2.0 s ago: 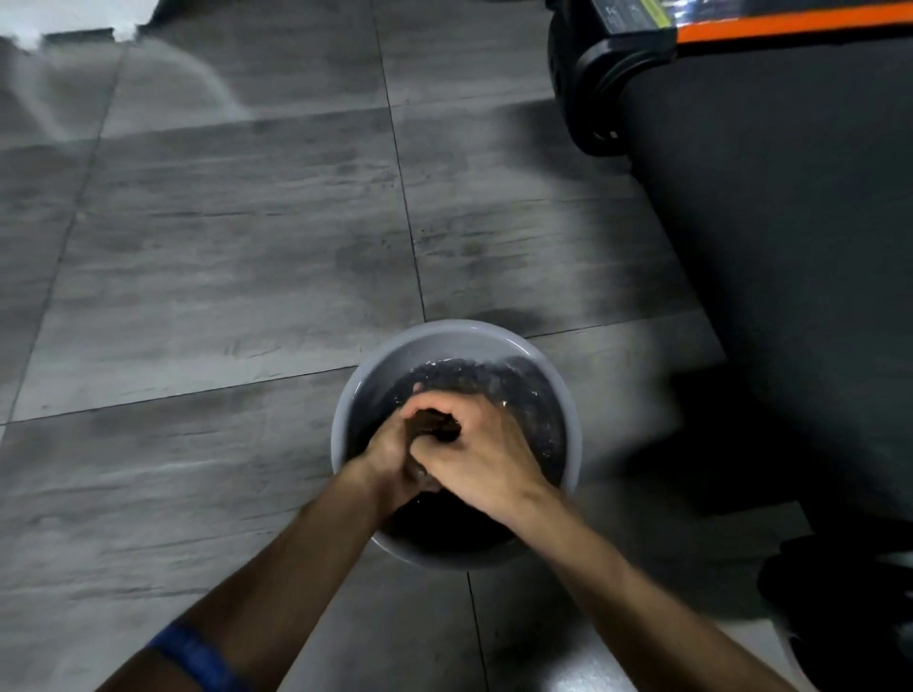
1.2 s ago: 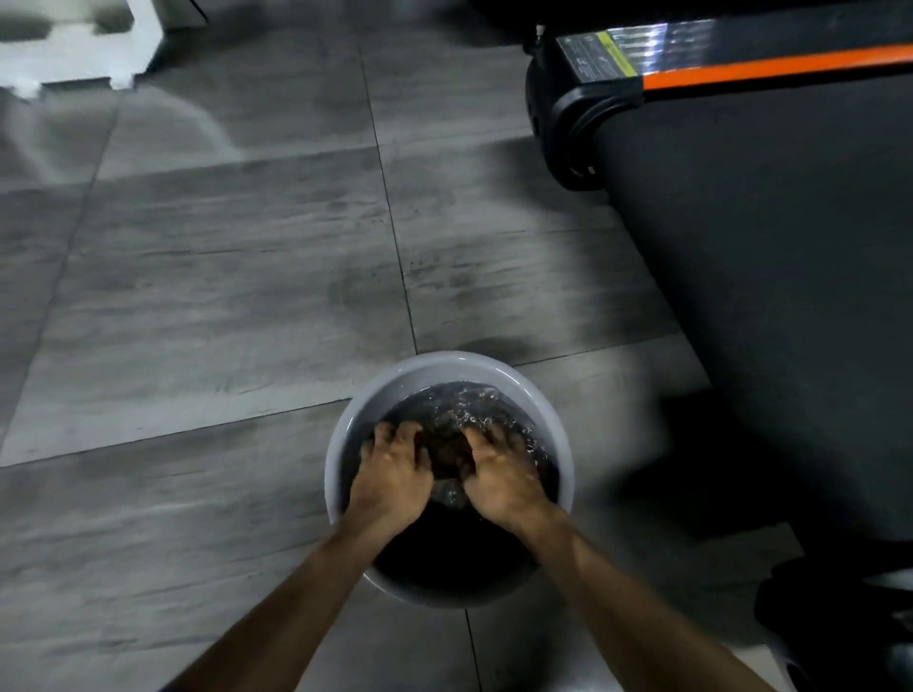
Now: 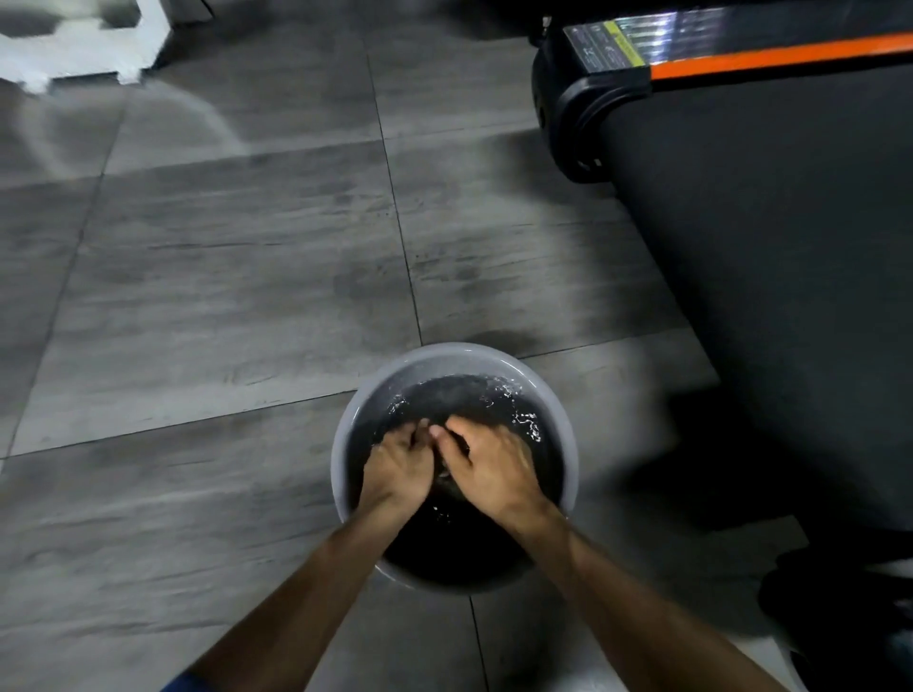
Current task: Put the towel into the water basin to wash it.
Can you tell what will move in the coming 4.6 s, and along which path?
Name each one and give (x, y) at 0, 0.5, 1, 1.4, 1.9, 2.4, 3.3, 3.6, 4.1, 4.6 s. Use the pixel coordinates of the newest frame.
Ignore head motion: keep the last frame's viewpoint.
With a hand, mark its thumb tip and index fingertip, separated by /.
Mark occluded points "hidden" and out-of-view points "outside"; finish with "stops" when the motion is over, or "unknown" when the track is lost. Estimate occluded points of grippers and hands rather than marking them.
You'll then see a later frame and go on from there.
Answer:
brown towel with white trim: (444, 459) (446, 456) (431, 461) (452, 469) (458, 471) (465, 419) (462, 448) (496, 479) (464, 461) (462, 474)
left hand: (422, 418)/(429, 430) (433, 425)/(449, 444) (429, 419)/(447, 426) (435, 421)/(420, 420) (451, 501)/(444, 423) (446, 452)/(459, 403) (460, 487)/(470, 454) (473, 461)/(497, 441) (455, 461)/(458, 436) (460, 505)/(468, 499)
right hand: (434, 430)/(447, 435) (453, 453)/(447, 425) (418, 420)/(425, 417) (467, 441)/(475, 433) (476, 458)/(465, 426) (502, 418)/(476, 402) (489, 396)/(492, 381) (490, 412)/(416, 463) (460, 496)/(461, 477) (466, 469)/(460, 433)

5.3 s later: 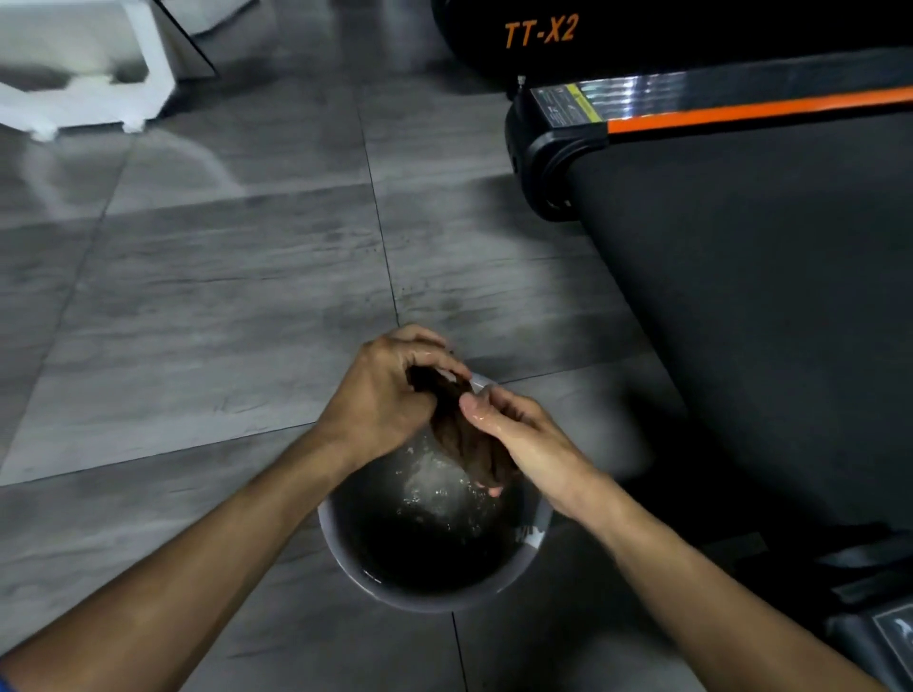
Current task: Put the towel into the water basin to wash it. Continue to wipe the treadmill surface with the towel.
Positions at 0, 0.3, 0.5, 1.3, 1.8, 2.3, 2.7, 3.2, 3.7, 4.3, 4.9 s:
brown towel with white trim: (462, 425) (486, 370) (561, 326) (537, 367) (539, 366) (567, 412) (557, 382) (627, 341) outside outside outside
left hand: (430, 397)/(471, 370) (444, 363)/(450, 257) (475, 416)/(476, 326) (539, 277)/(554, 293) (528, 353)/(540, 331) (549, 375)/(539, 308) (531, 386)/(547, 339) (634, 318)/(620, 313) outside outside outside
right hand: (454, 406)/(470, 421) (511, 337)/(528, 356) (571, 286)/(576, 282) (575, 312)/(568, 285) (551, 344)/(557, 332) (589, 330)/(556, 348) (580, 350)/(575, 336) (658, 330)/(618, 325) outside outside outside

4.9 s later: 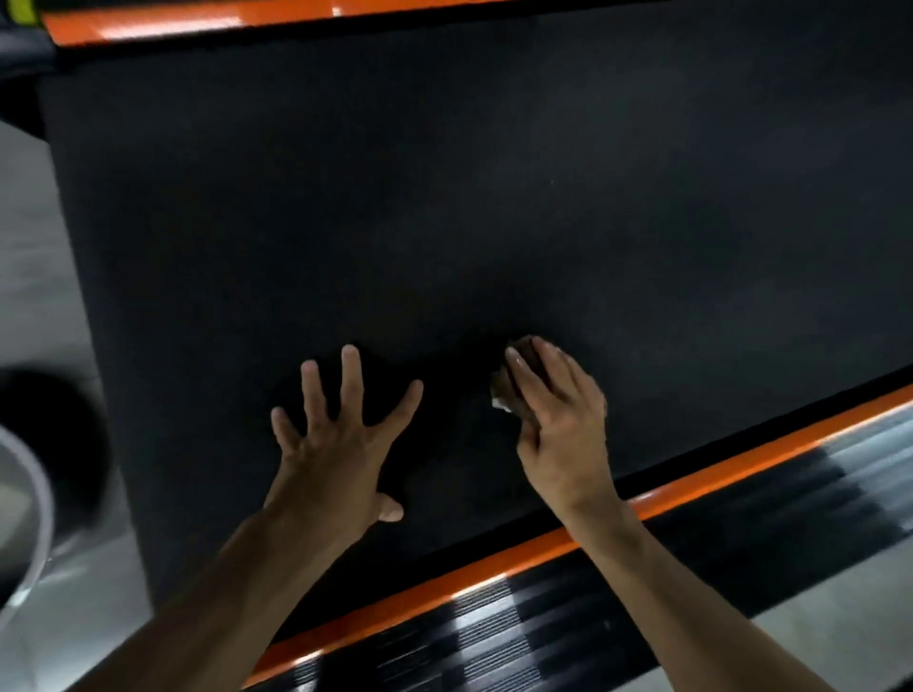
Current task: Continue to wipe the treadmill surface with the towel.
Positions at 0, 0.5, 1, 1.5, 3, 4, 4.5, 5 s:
brown towel with white trim: (519, 378) (525, 381) (586, 323) (654, 215) (912, 172) outside stops
left hand: (408, 497)/(417, 370) (440, 404)/(437, 318) (535, 323)/(504, 218) (534, 323)/(510, 212) (892, 248)/(888, 189) outside/(906, 169) outside outside
right hand: (535, 415)/(519, 354) (520, 433)/(511, 348) (592, 349)/(575, 292) (656, 248)/(644, 203) outside/(907, 156) outside outside outside

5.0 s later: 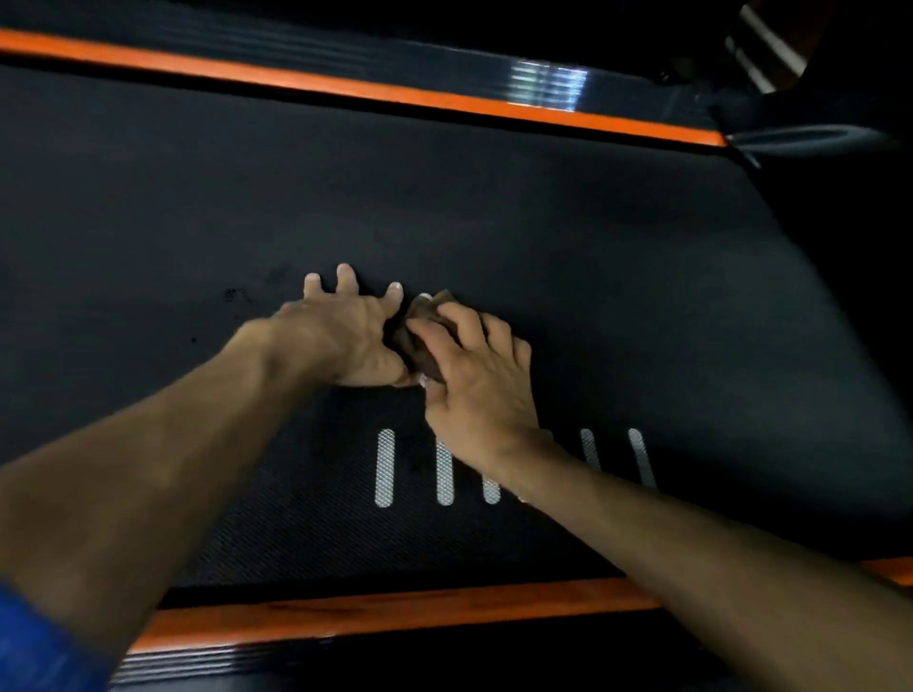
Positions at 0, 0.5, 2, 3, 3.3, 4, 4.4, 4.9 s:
brown towel with white trim: (424, 331) (676, 242) (623, 174) (712, 163) (608, 166) (682, 186) (624, 256) (692, 225)
left hand: (419, 377)/(399, 276) (435, 401)/(400, 281) (586, 310)/(588, 224) (592, 308)/(593, 220) stops
right hand: (432, 385)/(410, 327) (690, 267)/(687, 217) (622, 197)/(611, 180) (715, 177)/(704, 161) (642, 190)/(623, 162) (699, 206)/(687, 183) (641, 277)/(626, 251) (706, 211)/(719, 200)

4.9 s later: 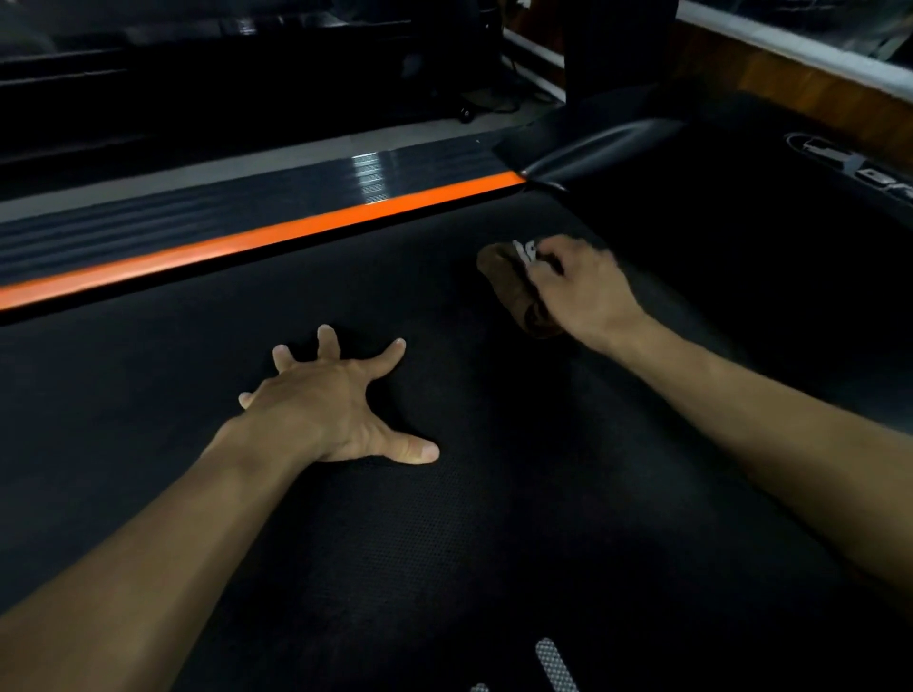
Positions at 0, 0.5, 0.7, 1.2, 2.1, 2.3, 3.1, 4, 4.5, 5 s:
brown towel with white trim: (518, 285) (443, 398) (599, 260) (550, 304) (453, 394) (555, 321) (595, 343) (608, 428) (618, 422) (607, 603)
left hand: (434, 458)/(402, 338) (434, 461)/(402, 339) (434, 460)/(402, 339) (432, 459)/(401, 339) (436, 460)/(402, 338) (437, 455)/(403, 337) (437, 456)/(403, 335) (440, 458)/(404, 338) (510, 595)/(471, 433) (514, 598)/(476, 435)
right hand: (522, 269)/(533, 248) (488, 432)/(453, 401) (608, 281)/(601, 257) (585, 312)/(561, 287) (486, 424)/(458, 398) (589, 341)/(565, 318) (628, 376)/(597, 340) (649, 482)/(616, 434) (679, 446)/(641, 408) (685, 618)/(617, 576)

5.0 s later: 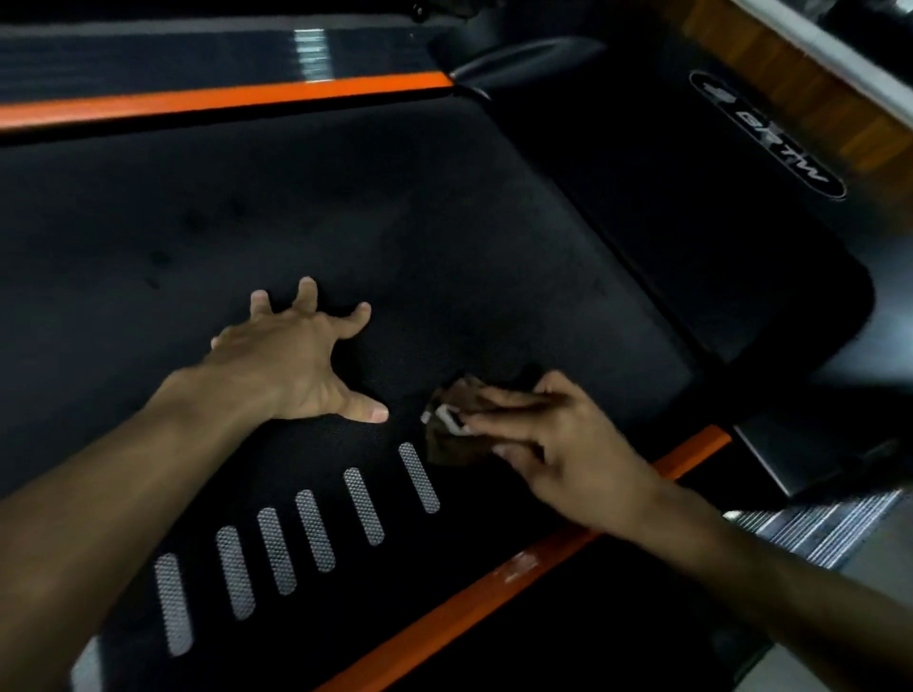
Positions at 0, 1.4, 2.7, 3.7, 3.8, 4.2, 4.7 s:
brown towel with white trim: (459, 422) (563, 310) (301, 426) (374, 246) (385, 221) (295, 281) (273, 201)
left hand: (387, 415)/(372, 300) (388, 415)/(375, 302) (287, 387)/(252, 286) (197, 389)/(196, 276) (193, 388)/(184, 268) (193, 383)/(179, 262) (190, 383)/(141, 248)
right hand: (512, 430)/(470, 405) (574, 361)/(544, 321) (368, 456)/(312, 441) (411, 274)/(375, 246) (405, 257)/(380, 233) (359, 280)/(322, 257) (317, 225)/(282, 204)

